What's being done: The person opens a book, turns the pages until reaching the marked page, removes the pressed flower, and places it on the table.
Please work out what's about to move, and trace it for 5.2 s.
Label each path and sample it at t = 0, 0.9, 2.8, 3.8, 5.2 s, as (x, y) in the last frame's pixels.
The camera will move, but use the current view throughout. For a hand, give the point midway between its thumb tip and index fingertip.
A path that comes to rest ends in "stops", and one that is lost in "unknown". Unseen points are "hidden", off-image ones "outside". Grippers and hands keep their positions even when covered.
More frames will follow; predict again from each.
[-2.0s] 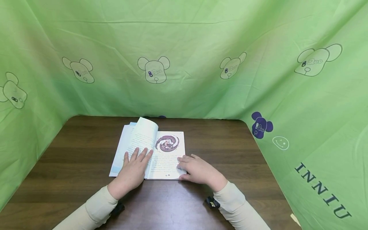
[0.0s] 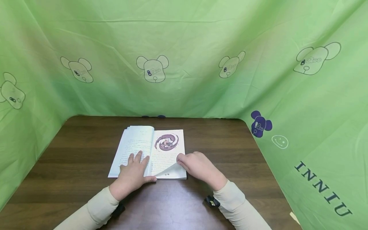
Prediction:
left hand: (162, 168) (161, 165) (157, 155) (158, 161) (160, 163)
right hand: (189, 163) (190, 152) unknown

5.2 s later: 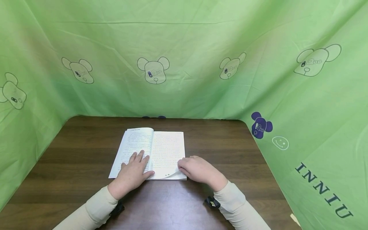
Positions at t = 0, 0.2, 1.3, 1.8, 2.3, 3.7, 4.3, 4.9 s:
left hand: (160, 165) (162, 166) (160, 158) (157, 154) (158, 157) (161, 168) (164, 170) (164, 171)
right hand: (191, 170) (190, 167) (189, 157) (189, 174) (189, 174) (192, 176) (191, 166) (190, 163)

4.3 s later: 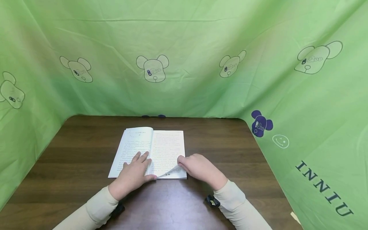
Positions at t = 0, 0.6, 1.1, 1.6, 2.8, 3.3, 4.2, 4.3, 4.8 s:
left hand: (164, 169) (164, 170) (162, 165) (156, 153) (159, 161) (156, 165) (162, 169) (162, 168) (160, 159)
right hand: (191, 165) (189, 162) (188, 154) (188, 167) (189, 174) (189, 174) (189, 162) (189, 161) (188, 153)

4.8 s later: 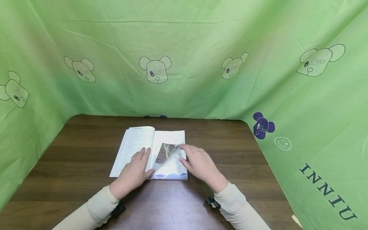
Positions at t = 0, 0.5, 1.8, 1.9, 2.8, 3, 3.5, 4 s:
left hand: (161, 159) (158, 152) (159, 159) (161, 160) (158, 165) (159, 164) (163, 168) (162, 168)
right hand: (189, 154) (187, 168) (189, 175) (190, 174) (192, 174) (194, 175) (192, 165) (189, 162)

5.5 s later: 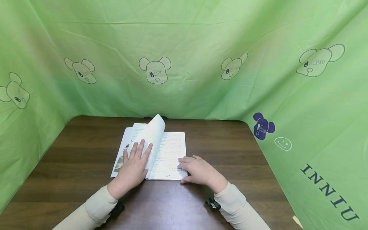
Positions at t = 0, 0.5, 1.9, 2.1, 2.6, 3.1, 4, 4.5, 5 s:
left hand: (158, 157) (160, 160) (160, 166) (161, 167) (163, 170) (162, 168) (158, 154) (158, 156) (159, 157)
right hand: (190, 174) (190, 175) (194, 176) (193, 171) (191, 163) (190, 160) (188, 169) (189, 175) (189, 175)

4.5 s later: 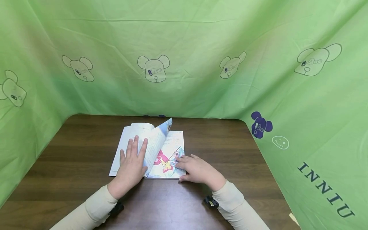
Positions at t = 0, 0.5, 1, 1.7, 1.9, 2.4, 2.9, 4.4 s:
left hand: (156, 154) (157, 156) (161, 162) (160, 166) (160, 166) (161, 168) (162, 169) (160, 157)
right hand: (187, 173) (187, 174) (188, 174) (188, 174) (188, 173) (192, 174) (190, 164) (189, 160)

